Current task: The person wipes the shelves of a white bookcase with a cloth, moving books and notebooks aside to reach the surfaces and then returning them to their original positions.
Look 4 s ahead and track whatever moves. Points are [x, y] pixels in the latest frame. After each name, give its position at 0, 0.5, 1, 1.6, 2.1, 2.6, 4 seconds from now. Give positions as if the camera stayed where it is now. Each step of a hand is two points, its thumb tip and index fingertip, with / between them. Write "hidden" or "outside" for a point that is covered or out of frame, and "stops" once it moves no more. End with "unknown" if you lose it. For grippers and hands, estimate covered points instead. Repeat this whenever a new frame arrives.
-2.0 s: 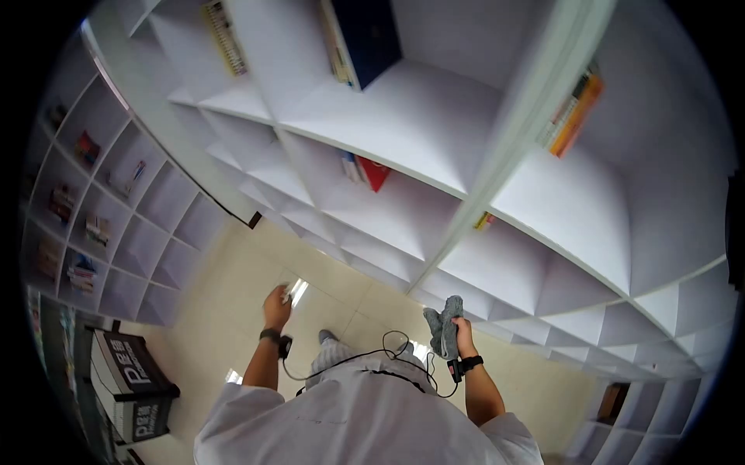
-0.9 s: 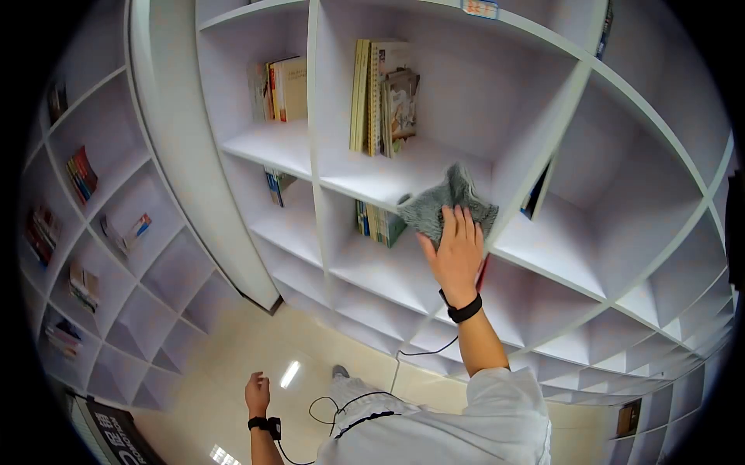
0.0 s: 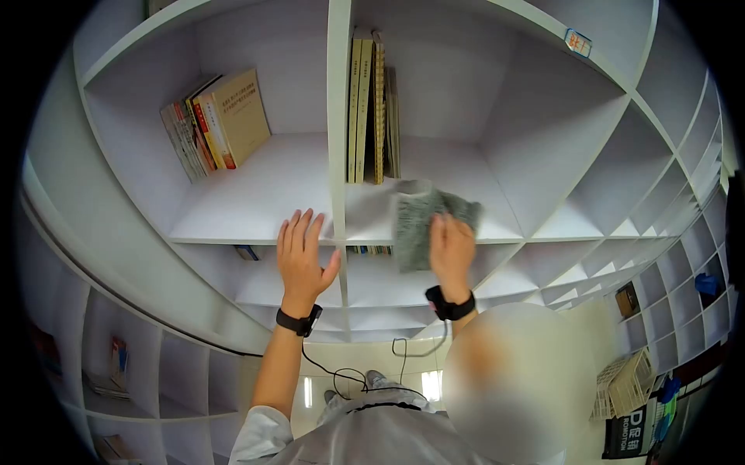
gray cleaning cloth: [428, 221] [328, 168] [408, 45] [419, 23] [406, 21] [542, 70] [437, 66]
right hand: [435, 219]/[441, 216] [355, 162]/[357, 135] [429, 21]/[421, 10] [417, 21]/[453, 12] [400, 22]/[390, 13] [483, 27]/[493, 24] [425, 74]/[440, 53]

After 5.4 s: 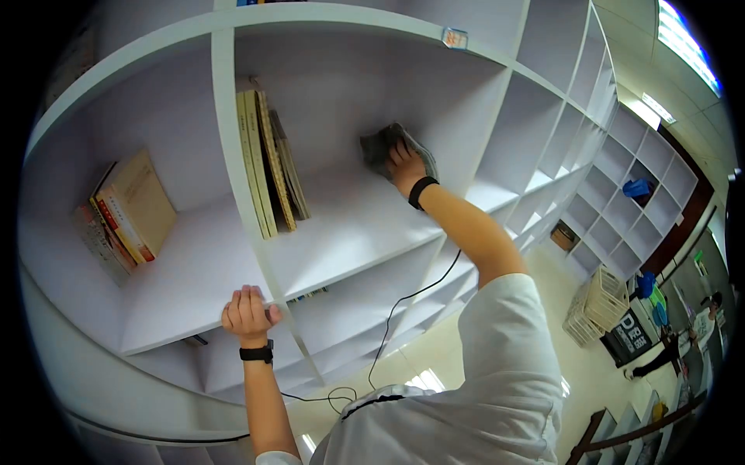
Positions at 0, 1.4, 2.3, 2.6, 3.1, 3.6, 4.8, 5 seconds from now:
gray cleaning cloth: [396, 155] [358, 271] [297, 386] [299, 391] [160, 294] [246, 252] [227, 75] [220, 80]
left hand: [271, 301]/[251, 283] [271, 322]/[259, 303] [251, 397]/[247, 390] [276, 414]/[262, 381] [168, 330]/[155, 331] [195, 254]/[236, 227] [213, 106]/[225, 83] [211, 109]/[222, 80]
right hand: [396, 169]/[392, 155] [370, 267]/[360, 261] [325, 359]/[311, 371] [312, 360]/[302, 379] [333, 252]/[330, 232] [322, 268]/[318, 246] [335, 228]/[322, 236] [332, 230]/[321, 238]

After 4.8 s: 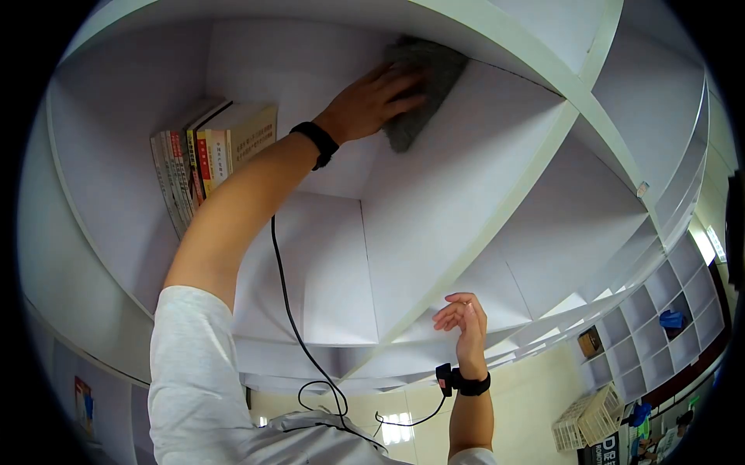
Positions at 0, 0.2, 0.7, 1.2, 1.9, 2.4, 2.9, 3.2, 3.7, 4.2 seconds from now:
gray cleaning cloth: [421, 87] [405, 86] [386, 70] [318, 52] [182, 54] [110, 153] [187, 273] [306, 279] [296, 211] [335, 71]
left hand: [386, 109]/[421, 97] [378, 109]/[411, 89] [378, 87]/[397, 77] [307, 65]/[329, 47] [172, 78]/[183, 55] [105, 205]/[115, 160] [209, 311]/[202, 263] [334, 329]/[316, 280] [323, 225]/[298, 196] [369, 97]/[353, 70]
right hand: [470, 299]/[448, 297] [465, 298]/[447, 299] [461, 299]/[445, 303] [454, 311]/[445, 312] [457, 301]/[448, 303] [455, 307]/[447, 306] [453, 307]/[447, 306] [451, 307]/[444, 306] [453, 300]/[444, 304] [457, 293]/[448, 298]

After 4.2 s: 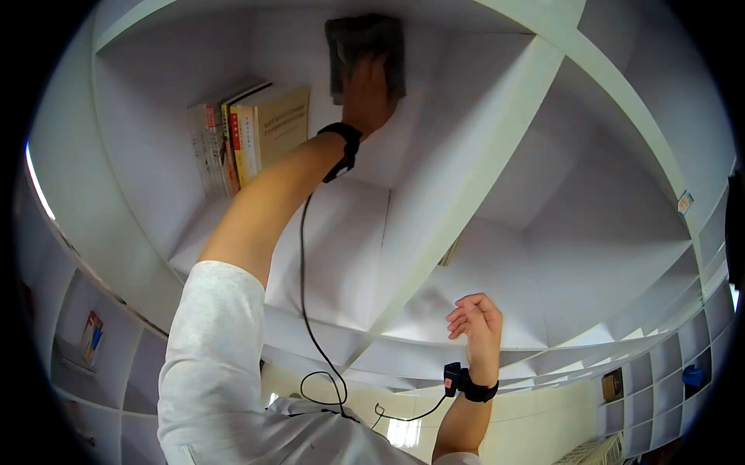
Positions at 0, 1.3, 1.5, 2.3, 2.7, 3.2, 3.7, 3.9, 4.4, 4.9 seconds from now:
gray cleaning cloth: [365, 56] [333, 19] [243, 20] outside outside outside hidden hidden outside outside
left hand: [400, 84]/[383, 56] [312, 42]/[339, 26] [222, 45]/[251, 21] outside outside outside unknown
right hand: [469, 299]/[459, 302] [459, 302]/[452, 305] [456, 304]/[450, 308] [452, 315]/[450, 316] [447, 319]/[444, 321] [445, 321]/[440, 322] [452, 318]/[445, 320] [452, 318]/[445, 320] [456, 320]/[449, 321] [453, 326]/[445, 325]

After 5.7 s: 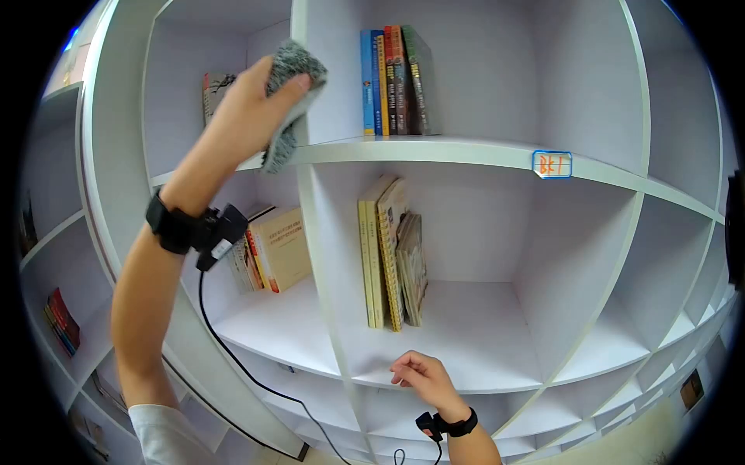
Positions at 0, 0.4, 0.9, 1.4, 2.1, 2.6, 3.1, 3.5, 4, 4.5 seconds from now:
gray cleaning cloth: [291, 99] [274, 104] [350, 112] [521, 146] [484, 118] [596, 147] [599, 69] [626, 121] [532, 126] outside
left hand: [306, 73]/[302, 72] [291, 137]/[264, 93] [395, 141]/[381, 115] [546, 119]/[507, 119] [505, 80]/[471, 97] [619, 128]/[596, 136] [616, 40]/[619, 61] [643, 107]/[627, 105] [531, 119]/[521, 105] outside
right hand: [396, 366]/[392, 367] [397, 360]/[395, 362] [461, 367]/[462, 367] [483, 372]/[484, 373] [485, 381]/[484, 381] [483, 386]/[483, 384] [485, 383]/[483, 383] [481, 386]/[481, 383] [485, 381]/[486, 379] [482, 378]/[485, 377]

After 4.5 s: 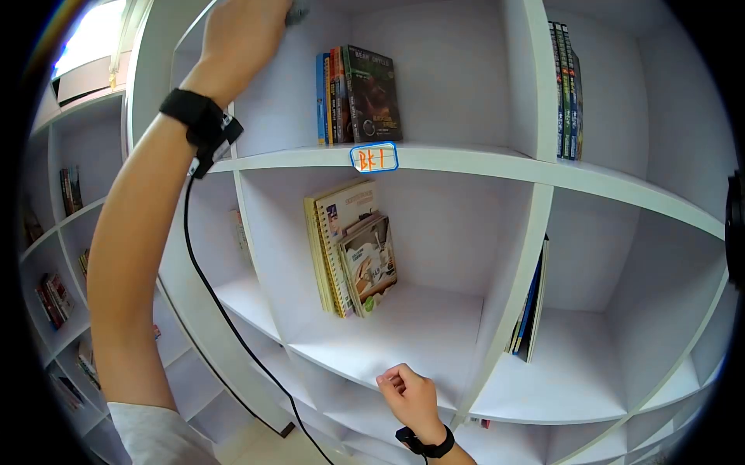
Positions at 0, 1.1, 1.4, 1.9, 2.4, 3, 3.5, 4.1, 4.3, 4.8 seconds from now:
gray cleaning cloth: [296, 14] [309, 130] [307, 133] [283, 97] [608, 30] [593, 131] [669, 177] [698, 195] [716, 199] hidden
left hand: [274, 27]/[283, 4] [284, 135]/[291, 133] [267, 149]/[286, 128] [232, 94]/[240, 86] [593, 19]/outside [598, 136]/[568, 117] [681, 192]/[652, 177] [705, 206]/[680, 173] [721, 200]/[704, 176] unknown
right hand: [381, 376]/[389, 377] [382, 373]/[388, 374] [389, 396]/[394, 395] [578, 415]/[589, 411] [582, 417]/[591, 400] [576, 419]/[588, 402] [579, 418]/[587, 403] [572, 419]/[584, 402] stops

